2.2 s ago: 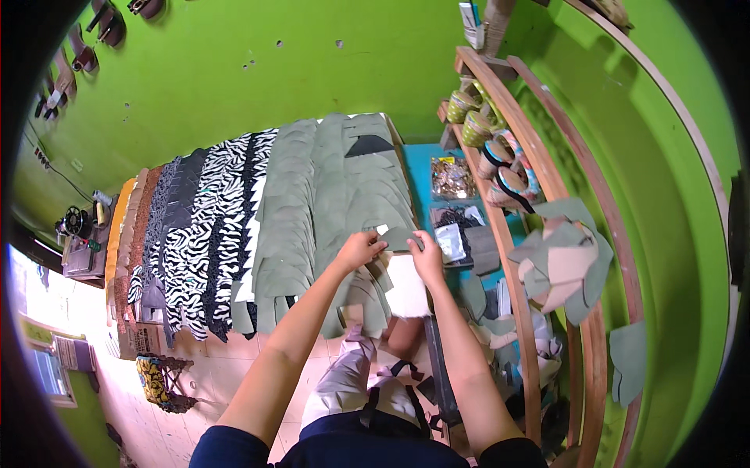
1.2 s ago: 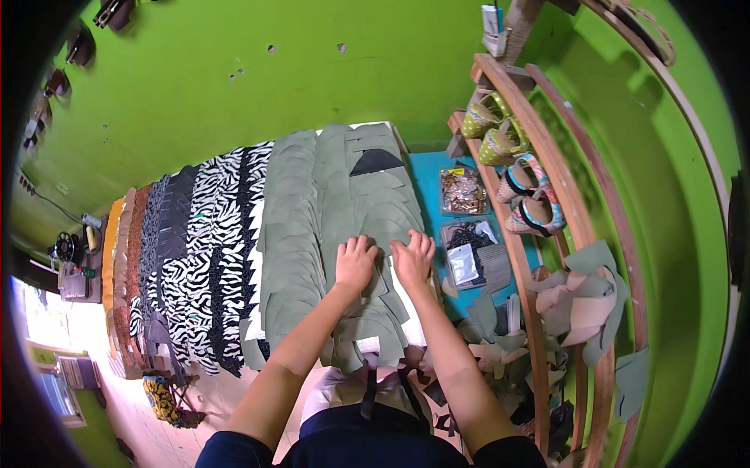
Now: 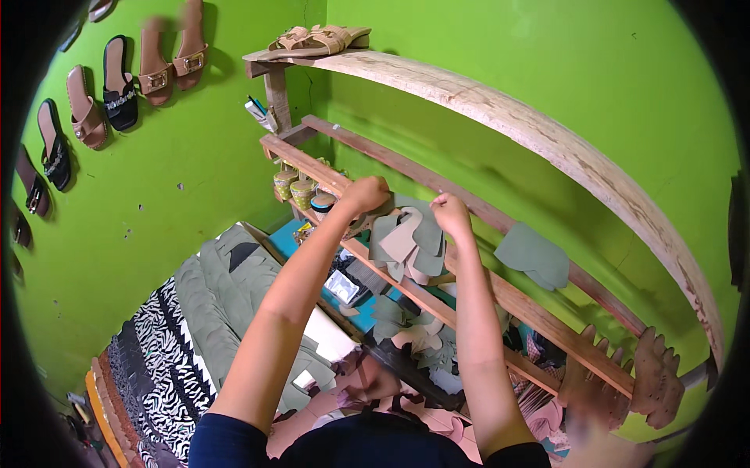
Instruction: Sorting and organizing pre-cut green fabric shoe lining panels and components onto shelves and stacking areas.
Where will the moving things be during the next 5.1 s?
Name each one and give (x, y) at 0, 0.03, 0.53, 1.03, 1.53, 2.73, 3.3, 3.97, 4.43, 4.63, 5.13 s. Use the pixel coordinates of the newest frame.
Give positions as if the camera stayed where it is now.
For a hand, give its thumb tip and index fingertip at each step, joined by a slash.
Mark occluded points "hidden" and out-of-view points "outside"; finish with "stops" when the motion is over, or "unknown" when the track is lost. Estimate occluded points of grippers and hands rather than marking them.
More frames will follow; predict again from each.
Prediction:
green U-shaped lining panel: (412, 204) (412, 202) (384, 174) (279, 245) (277, 307) (278, 306) (278, 306) (278, 306) (278, 306) (278, 306) hidden
green half-moon fabric piece: hidden hidden hidden hidden hidden (385, 305) (385, 308) (385, 306) (328, 313) (300, 314) (283, 314)
left hand: (389, 197)/(384, 191) (389, 195)/(384, 189) (360, 174)/(353, 172) (265, 259)/(261, 260) (270, 325)/(267, 326) (379, 326)/(382, 316) (382, 324)/(381, 319) (376, 310)/(377, 313) (320, 318)/(319, 323) (292, 322)/(292, 329) (278, 322)/(272, 329)
right hand: (432, 204)/(434, 205) (432, 202)/(435, 204) (411, 171)/(411, 172) (293, 242)/(295, 237) (285, 296)/(287, 295) (397, 313)/(398, 310) (394, 310)/(396, 304) (384, 315)/(380, 310) (336, 312)/(338, 305) (310, 309)/(312, 302) (292, 310)/(294, 305)

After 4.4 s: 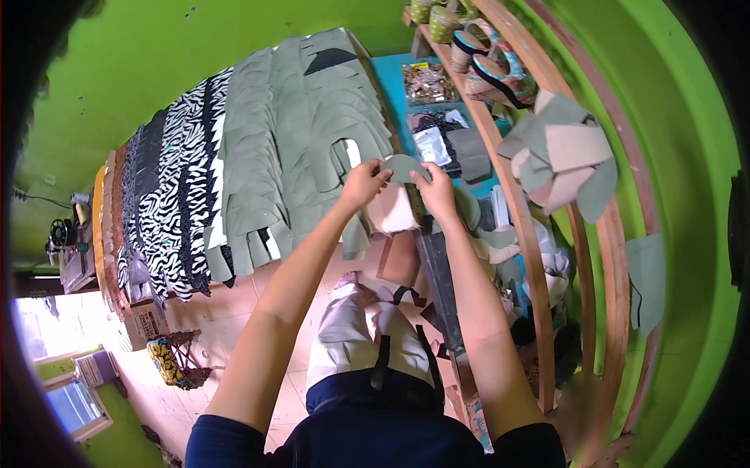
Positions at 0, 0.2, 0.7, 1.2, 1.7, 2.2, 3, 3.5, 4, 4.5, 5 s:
green half-moon fabric piece: (403, 168) (369, 154) (348, 145) (348, 144) hidden hidden hidden hidden hidden hidden hidden
bunch of green and beige fabric panels: (560, 157) (560, 157) (560, 157) (560, 157) (560, 157) (560, 157) (568, 135) (537, 100) (454, 209) (486, 283) (490, 282)
left hand: (391, 170)/(386, 174) (355, 159)/(349, 167) (337, 151)/(325, 156) (338, 152)/(326, 155) (352, 144)/(353, 137) (542, 151)/(518, 98) (572, 142)/(562, 126) (508, 133)/(492, 33) (447, 220)/(450, 206) (481, 293)/(489, 263) (489, 271)/(493, 260)
right hand: (413, 173)/(419, 166) (384, 153)/(390, 147) (362, 145)/(367, 140) (361, 142)/(368, 138) (365, 140)/(368, 132) (613, 151)/(628, 165) (590, 128)/(608, 129) (533, 118)/(555, 113) (459, 219)/(470, 220) (501, 291)/(505, 291) (519, 303)/(520, 297)

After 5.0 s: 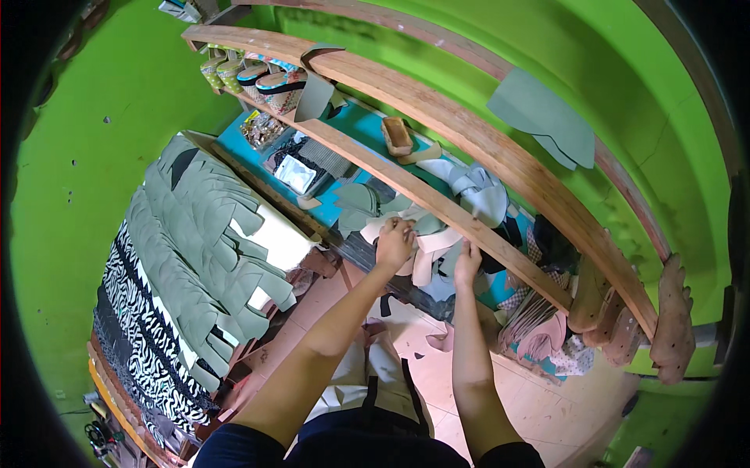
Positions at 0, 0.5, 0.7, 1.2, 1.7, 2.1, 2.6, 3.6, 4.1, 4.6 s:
bunch of green and beige fabric panels: (429, 242) (434, 245) (436, 239) (432, 230) (417, 223) stops
green U-shaped lining panel: hidden hidden (455, 255) (473, 262) (425, 267) (292, 238) (226, 223) stops
green half-moon fabric piece: hidden hidden hidden hidden hidden hidden (323, 202) (350, 194) (354, 198) (339, 195)
left hand: (417, 235)/(414, 223) (424, 269)/(428, 247) (428, 273)/(437, 249) (440, 233)/(435, 231) (416, 268)/(421, 264) (286, 247)/(287, 248) (220, 241)/(217, 242) (293, 234)/(286, 218) (341, 224)/(338, 218) (333, 216)/(331, 210)
right hand: (469, 239)/(468, 233) (466, 264)/(469, 253) (459, 258)/(464, 253) (486, 281)/(485, 263) (437, 263)/(430, 259) (319, 232)/(318, 229) (257, 202)/(258, 199) (360, 198)/(367, 185) (370, 203)/(376, 191) (366, 189)/(366, 188)

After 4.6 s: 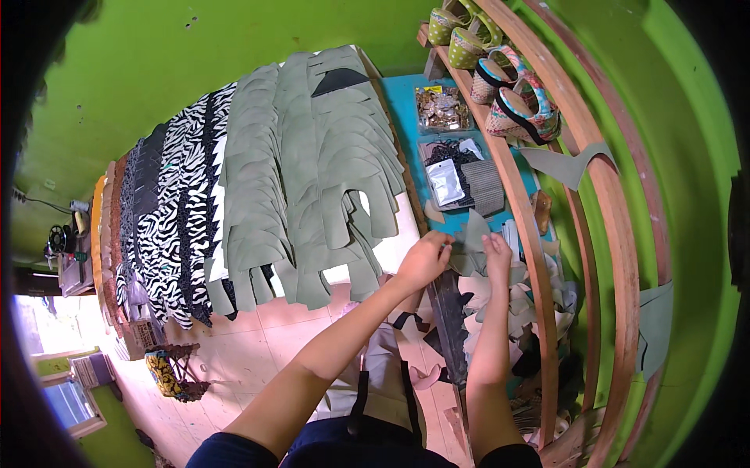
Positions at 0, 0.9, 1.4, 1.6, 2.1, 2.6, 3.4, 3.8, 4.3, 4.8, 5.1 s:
green half-moon fabric piece: (471, 239) (438, 221) (437, 222) (434, 222) (428, 236) (371, 206) (328, 195) (328, 195) hidden hidden hidden
green half-moon fabric piece: hidden hidden (440, 223) (439, 228) (466, 233) stops
green U-shaped lining panel: (570, 165) (570, 165) (570, 165) (570, 165) (570, 165) (570, 165) (570, 165) (570, 165) (544, 158) (429, 119) (362, 186)
left hand: (448, 248)/(448, 240) (440, 237)/(443, 240) (438, 238)/(440, 239) (435, 239)/(437, 241) (420, 235)/(420, 236) (360, 202)/(359, 198) (330, 206)/(333, 199) (409, 187)/(412, 171) (484, 171)/(483, 146) (426, 145)/(441, 85) (346, 194)/(340, 186)
right hand: (481, 237)/(480, 235) (449, 242)/(448, 234) (445, 247)/(443, 235) (441, 248)/(439, 237) (463, 236)/(468, 229) (388, 206)/(390, 198) (359, 192)/(364, 189) (483, 186)/(531, 197) (558, 144)/(563, 140) (447, 120)/(439, 111) (405, 171)/(398, 163)

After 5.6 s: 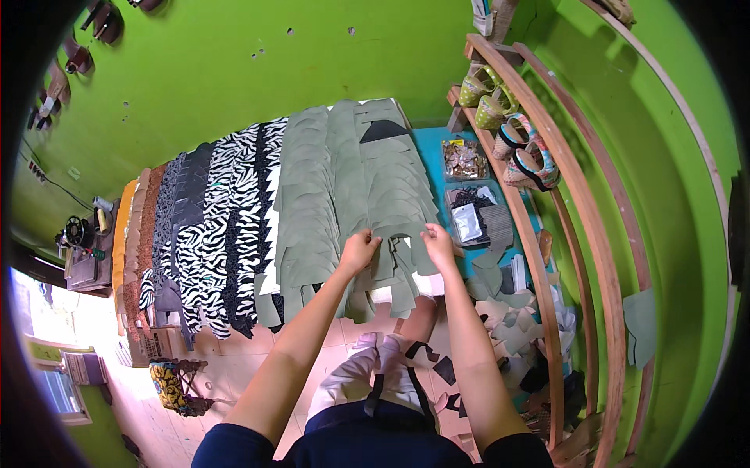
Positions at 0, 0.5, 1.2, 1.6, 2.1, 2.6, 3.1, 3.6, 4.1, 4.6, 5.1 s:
green half-moon fabric piece: (492, 256) (492, 256) (492, 256) (493, 263) (490, 256) (459, 236) (395, 228) (402, 229) (402, 229) hidden hidden
left hand: (380, 240)/(371, 237) (379, 239)/(371, 221) (436, 272)/(444, 253) (476, 275)/(476, 266) (489, 259)/(490, 243) (444, 237)/(439, 236) (374, 238)/(367, 240) (388, 241)/(392, 234) (471, 309)/(478, 303) (496, 331)/(504, 326) (497, 331)/(504, 325)
right hand: (419, 232)/(422, 225) (410, 235)/(412, 220) (466, 258)/(470, 249) (493, 261)/(503, 261) (495, 252)/(494, 246) (466, 243)/(463, 241) (411, 229)/(411, 222) (411, 241)/(409, 235) (490, 318)/(496, 311) (510, 341)/(526, 339) (521, 332)/(529, 331)

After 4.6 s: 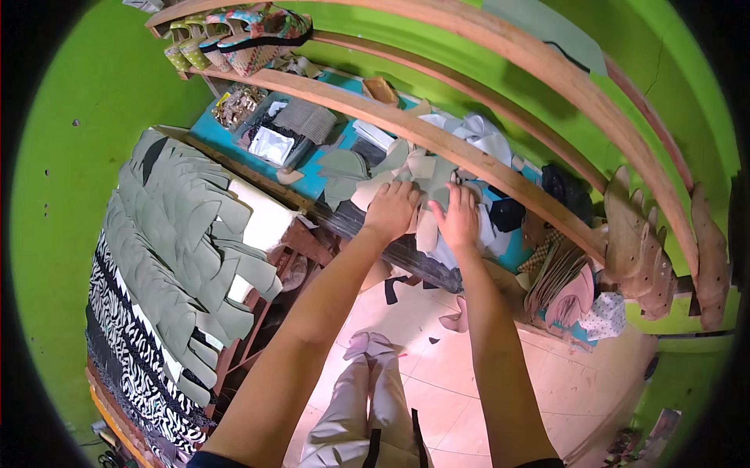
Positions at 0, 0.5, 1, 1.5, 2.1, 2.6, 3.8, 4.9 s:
green U-shaped lining panel: (441, 178) (435, 178) (446, 183) (435, 201) (318, 192) (229, 205) (221, 223) (221, 223)
green half-moon fabric piece: (345, 163) (345, 163) (345, 163) (345, 163) (345, 163) (345, 163) (346, 164) (309, 151)
left hand: (406, 207)/(410, 195) (410, 206)/(411, 194) (423, 188)/(412, 181) (426, 192)/(420, 185) (298, 215)/(295, 215) (206, 230)/(206, 231) (353, 192)/(341, 178) (304, 153)/(305, 153)
right hand: (435, 203)/(449, 184) (442, 184)/(451, 174) (476, 160)/(476, 152) (425, 212)/(442, 194) (333, 192)/(334, 184) (236, 196)/(240, 187) (352, 163)/(354, 140) (325, 143)/(317, 144)

